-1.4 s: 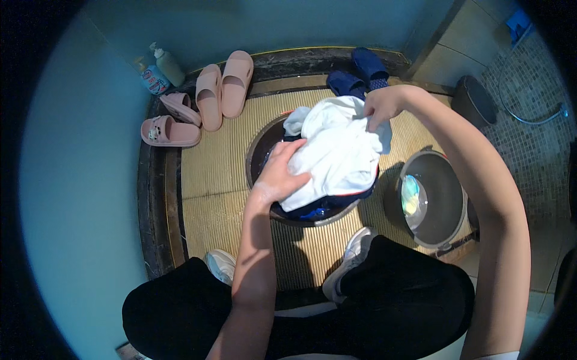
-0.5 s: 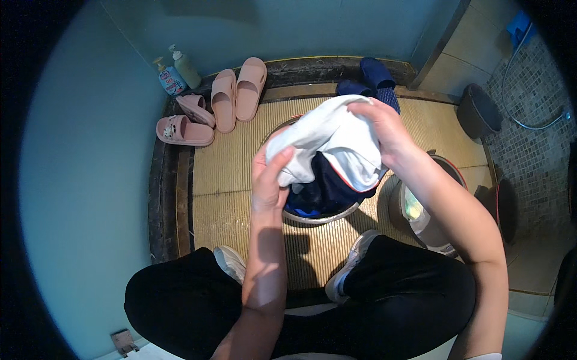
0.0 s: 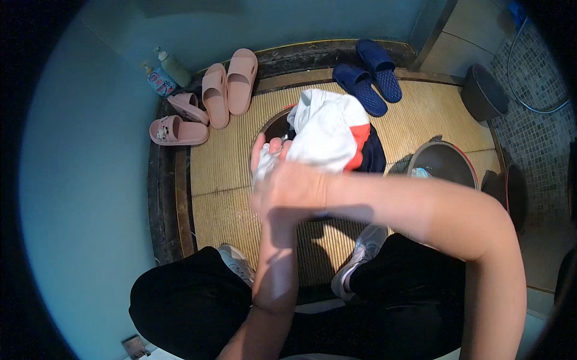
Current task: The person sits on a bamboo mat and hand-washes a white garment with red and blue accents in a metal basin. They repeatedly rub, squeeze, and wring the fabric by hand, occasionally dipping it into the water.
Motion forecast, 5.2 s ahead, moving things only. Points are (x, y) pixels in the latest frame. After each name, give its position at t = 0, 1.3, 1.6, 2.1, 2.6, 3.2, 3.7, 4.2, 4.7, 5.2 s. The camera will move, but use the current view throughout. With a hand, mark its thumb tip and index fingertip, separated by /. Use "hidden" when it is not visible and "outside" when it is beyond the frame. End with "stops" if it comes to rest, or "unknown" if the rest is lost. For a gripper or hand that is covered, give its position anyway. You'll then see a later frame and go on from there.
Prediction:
white garment with red and navy panels: (326, 142) (318, 165) (312, 159) (314, 161) (325, 158) (325, 160) (327, 160) (334, 162) (315, 166) (306, 176)
left hand: (259, 143)/(280, 138) (260, 166)/(253, 146) (249, 159)/(226, 175) (261, 156)/(236, 171) (282, 162)/(262, 154) (279, 173)/(264, 176) (277, 160)/(255, 147) (330, 171)/(317, 152) (271, 154)/(281, 140) (214, 176)/(225, 154)
right hand: (267, 184)/(272, 177) (338, 173)/(344, 166) (330, 216)/(333, 212) (321, 215)/(323, 209) (369, 117)/(368, 123) (374, 117)/(352, 118) (368, 123)/(351, 133) (363, 132)/(341, 127) (333, 174)/(339, 164) (325, 198)/(323, 185)

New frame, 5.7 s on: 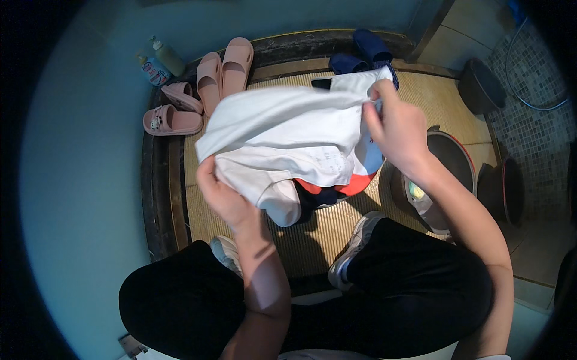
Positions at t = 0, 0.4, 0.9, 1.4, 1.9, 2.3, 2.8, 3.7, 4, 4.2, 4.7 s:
white garment with red and navy panels: (302, 146) (315, 153) (323, 151) (328, 143) (326, 151) (335, 140) (333, 141) (308, 161) (301, 161) (303, 160) (316, 151)
left hand: (204, 158)/(221, 133) (242, 143)/(241, 126) (279, 151)/(284, 145) (258, 149)/(272, 141) (264, 138)/(285, 125) (279, 153)/(300, 140) (299, 159)/(298, 148) (256, 153)/(252, 150) (224, 149)/(231, 150) (220, 151)/(228, 151) (248, 148)/(258, 132)
right hand: (366, 111)/(374, 100) (332, 173)/(333, 149) (359, 114)/(359, 101) (274, 196)/(268, 181) (272, 155)/(276, 149) (280, 186)/(289, 176) (294, 175)/(302, 171) (334, 150)/(325, 144) (320, 167)/(305, 128) (319, 168)/(317, 149) (298, 165)/(285, 140)

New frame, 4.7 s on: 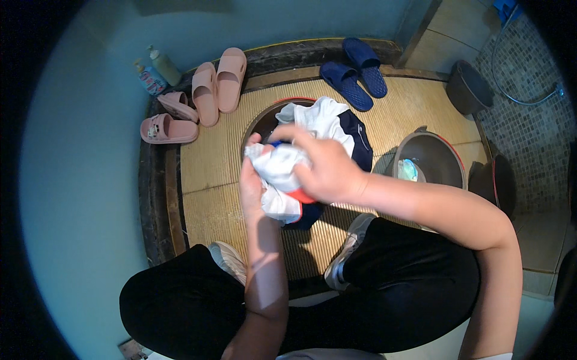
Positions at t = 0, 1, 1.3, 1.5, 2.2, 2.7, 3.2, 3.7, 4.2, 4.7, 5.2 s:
white garment with red and navy panels: (311, 153) (321, 150) (319, 149) (321, 146) (321, 148) (321, 148) (320, 155) (320, 156) (321, 154) (322, 147) (314, 154)
left hand: (247, 152)/(257, 137) (276, 161)/(286, 162) (283, 157)/(298, 154) (286, 158)/(298, 157) (286, 162)/(296, 157) (289, 162)/(302, 159) (284, 167)/(294, 172) (286, 168)/(293, 178) (289, 162)/(295, 171) (292, 159)/(301, 164) (282, 171)/(292, 168)
right hand: (295, 166)/(283, 142) (283, 187)/(292, 178) (297, 165)/(310, 166) (298, 170)/(309, 169) (295, 171)/(310, 171) (302, 171)/(313, 172) (293, 200)/(299, 190) (295, 200)/(298, 191) (293, 189)/(305, 186) (303, 168)/(315, 169) (287, 198)/(289, 184)

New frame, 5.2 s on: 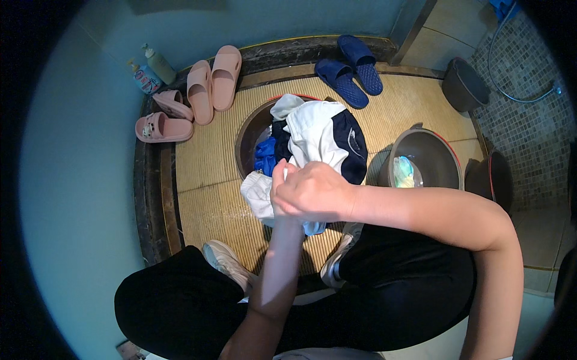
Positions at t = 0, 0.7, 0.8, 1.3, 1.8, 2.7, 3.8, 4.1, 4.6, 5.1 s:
left hand: (281, 168)/(291, 165) (295, 160)/(305, 156) (292, 164)/(301, 164) (288, 152)/(300, 151) (310, 179)/(298, 155) (290, 146)/(274, 135) (300, 158)/(291, 150) (281, 156)/(271, 150) (299, 167)/(285, 140) (309, 163)/(299, 144)
right hand: (286, 194)/(288, 180) (302, 172)/(314, 171) (296, 200)/(299, 191) (299, 160)/(311, 161) (366, 94)/(372, 101) (313, 109)/(323, 108) (311, 166)/(324, 161) (312, 181)/(321, 173) (338, 123)/(331, 123) (351, 101)/(344, 103)

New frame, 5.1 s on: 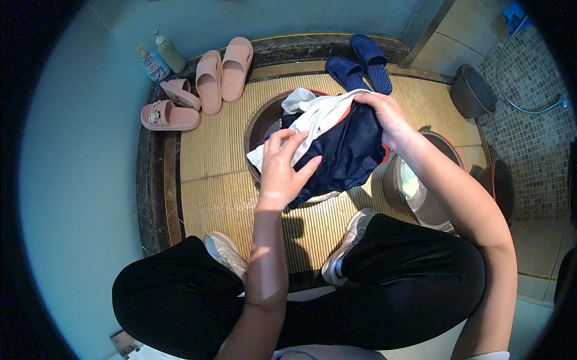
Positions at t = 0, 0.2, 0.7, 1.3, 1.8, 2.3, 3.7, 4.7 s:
white garment with red and navy panels: (326, 146) (326, 145) (332, 146) (334, 144) (336, 140) (337, 135) (337, 136) (336, 145)
left hand: (312, 158)/(303, 138) (303, 149)/(298, 147) (287, 156)/(289, 138) (295, 161)/(296, 144) (290, 163)/(296, 148) (277, 155)/(294, 147) (291, 154)/(306, 149) (285, 160)/(297, 155)
right hand: (357, 97)/(350, 98) (352, 102)/(347, 104) (286, 223)/(279, 211) (284, 221)/(288, 213) (285, 189)/(296, 183) (285, 170)/(300, 170) (301, 153)/(316, 157) (284, 196)/(295, 188)

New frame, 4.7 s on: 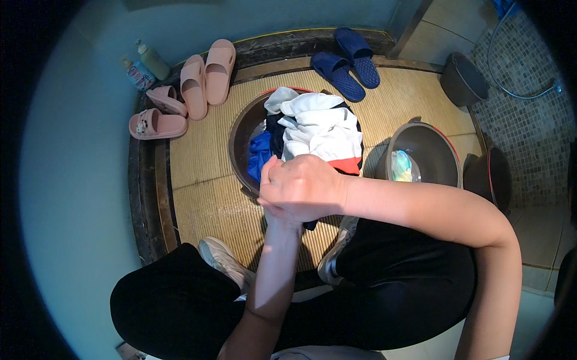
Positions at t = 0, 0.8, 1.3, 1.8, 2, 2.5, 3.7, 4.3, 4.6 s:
white garment with red and navy panels: (319, 144) (321, 135) (320, 136) (319, 148) (320, 139) (318, 148) (316, 135) (318, 135) (300, 155)
left hand: (269, 163)/(280, 157) (273, 158)/(287, 152) (278, 158)/(291, 153) (275, 169)/(277, 157) (271, 163)/(285, 156) (269, 160)/(275, 169) (274, 156)/(286, 155) (251, 140)/(259, 163) (280, 155)/(268, 149)
right hand: (268, 201)/(278, 192) (281, 163)/(291, 164) (285, 164)/(299, 166) (272, 223)/(277, 215) (276, 179)/(287, 176) (277, 239)/(281, 231) (284, 164)/(293, 162) (285, 202)/(281, 166) (300, 132)/(301, 135)

